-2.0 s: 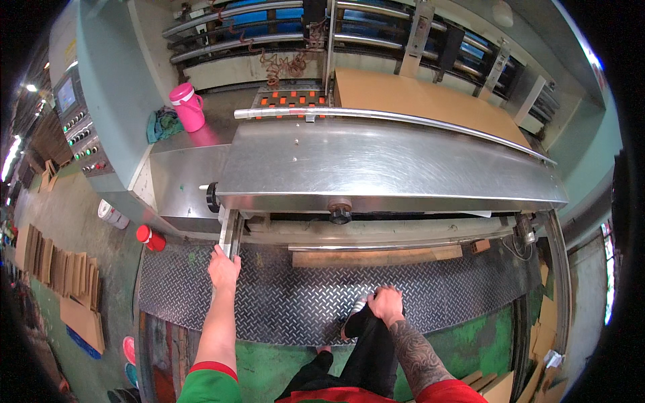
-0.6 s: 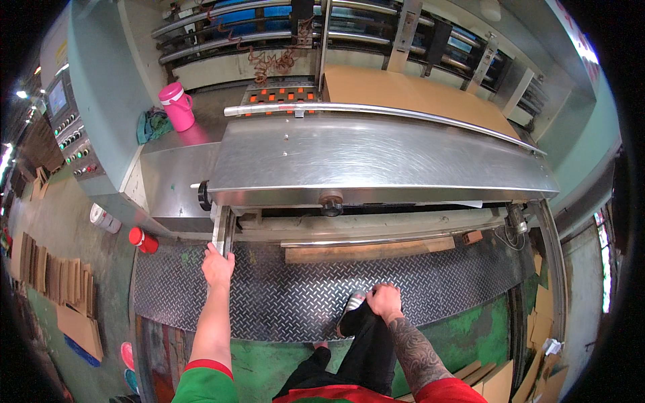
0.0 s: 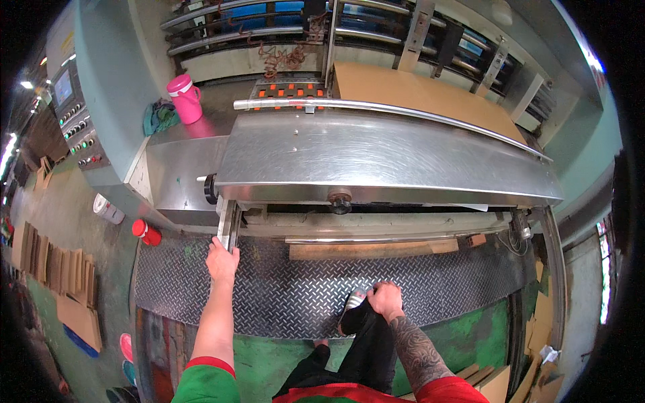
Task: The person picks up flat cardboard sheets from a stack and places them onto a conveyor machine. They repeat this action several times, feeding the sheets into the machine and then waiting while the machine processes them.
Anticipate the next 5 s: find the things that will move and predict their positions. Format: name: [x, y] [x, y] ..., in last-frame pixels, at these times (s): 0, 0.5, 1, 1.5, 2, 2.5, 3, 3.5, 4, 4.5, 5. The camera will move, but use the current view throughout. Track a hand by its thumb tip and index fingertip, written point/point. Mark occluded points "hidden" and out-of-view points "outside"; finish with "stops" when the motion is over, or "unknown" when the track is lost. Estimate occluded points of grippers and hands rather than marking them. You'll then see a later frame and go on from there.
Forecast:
right hand: [370, 292]/[375, 290] [370, 291]/[376, 290] [369, 290]/[374, 287] [368, 290]/[375, 288] [370, 289]/[377, 288] [370, 289]/[377, 288] [371, 289]/[378, 288] [369, 285]/[375, 284] [367, 280]/[374, 279] stops

